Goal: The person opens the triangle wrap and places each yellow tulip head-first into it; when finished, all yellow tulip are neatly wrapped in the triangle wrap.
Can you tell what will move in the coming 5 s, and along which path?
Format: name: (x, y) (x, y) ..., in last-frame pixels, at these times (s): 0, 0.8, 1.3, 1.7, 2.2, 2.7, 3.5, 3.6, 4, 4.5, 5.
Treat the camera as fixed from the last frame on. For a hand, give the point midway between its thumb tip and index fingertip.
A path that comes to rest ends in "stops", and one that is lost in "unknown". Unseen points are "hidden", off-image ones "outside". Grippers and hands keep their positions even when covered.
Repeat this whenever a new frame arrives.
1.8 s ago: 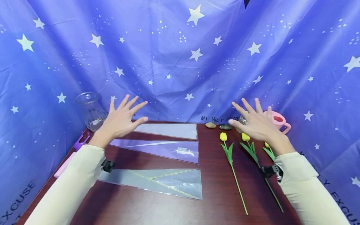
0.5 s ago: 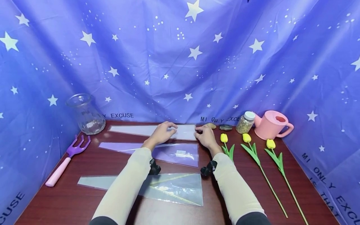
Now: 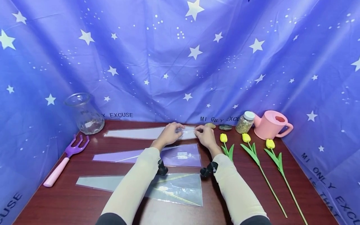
yellow tulip: (234, 171) (234, 171) (234, 171) (234, 171) (234, 171) (234, 171) (230, 146) (232, 138) (235, 128) (227, 128) (217, 129)
right hand: (197, 131) (195, 129) (200, 130) (221, 139) (239, 166) (237, 173) (233, 148) (234, 140) (233, 128) (227, 128) (219, 129)

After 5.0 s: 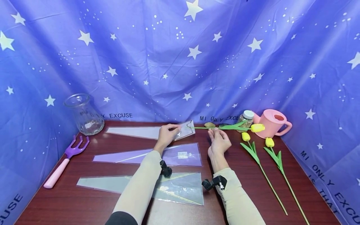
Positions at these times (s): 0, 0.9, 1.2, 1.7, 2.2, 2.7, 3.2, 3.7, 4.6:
yellow tulip: (217, 128) (203, 130) (202, 132) (201, 136) (200, 137) (200, 137) (200, 137) (200, 138) (195, 134)
right hand: (218, 128) (202, 131) (201, 131) (199, 134) (214, 129) (230, 136) (228, 142) (227, 144) (223, 138)

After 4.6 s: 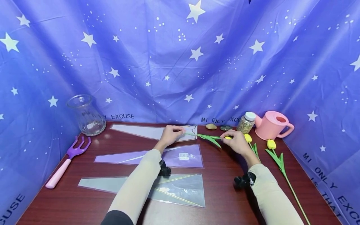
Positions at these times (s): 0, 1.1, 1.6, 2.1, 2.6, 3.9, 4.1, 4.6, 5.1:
yellow tulip: (197, 135) (178, 133) (178, 133) (177, 134) (177, 134) (165, 132) stops
right hand: (224, 139) (204, 137) (206, 136) (214, 138) (213, 139) (200, 135) (200, 135) (199, 135) (208, 135)

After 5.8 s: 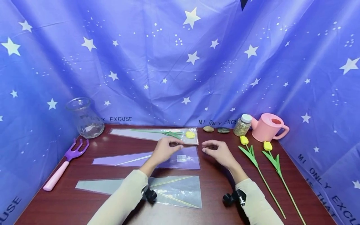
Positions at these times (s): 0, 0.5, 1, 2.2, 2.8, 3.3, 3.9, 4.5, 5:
yellow tulip: (259, 170) (259, 170) (259, 170) (259, 170) (259, 170) (259, 170) (259, 170) (259, 172) (258, 160)
left hand: (186, 146) (186, 154) stops
right hand: (205, 148) (199, 157) (198, 159) (209, 151) (257, 159) (263, 169) (264, 173) (264, 175) (261, 161)

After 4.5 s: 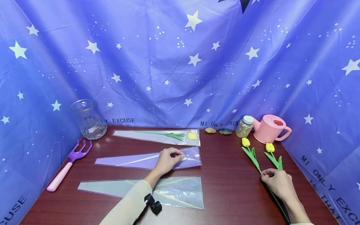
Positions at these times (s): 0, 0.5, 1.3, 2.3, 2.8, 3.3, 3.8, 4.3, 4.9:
yellow tulip: (261, 173) (260, 161) (244, 144) (225, 149) (212, 152) (203, 154) (203, 156) (202, 162) (202, 162)
right hand: (266, 176) (264, 162) (243, 145) (227, 150) (213, 154) (204, 156) (204, 160) (220, 156) (238, 154)

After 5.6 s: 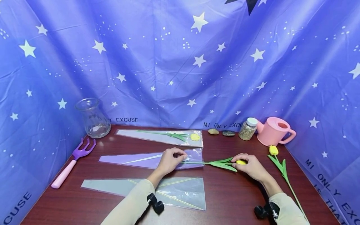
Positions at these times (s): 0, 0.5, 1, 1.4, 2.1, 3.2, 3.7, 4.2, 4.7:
yellow tulip: (205, 163) (205, 162) (198, 160) (189, 160) (178, 160) (177, 161) (172, 160) (168, 160) (166, 160)
right hand: (235, 165) (235, 165) (227, 160) (217, 160) (205, 162) (216, 164) (210, 161) (206, 161) (203, 161)

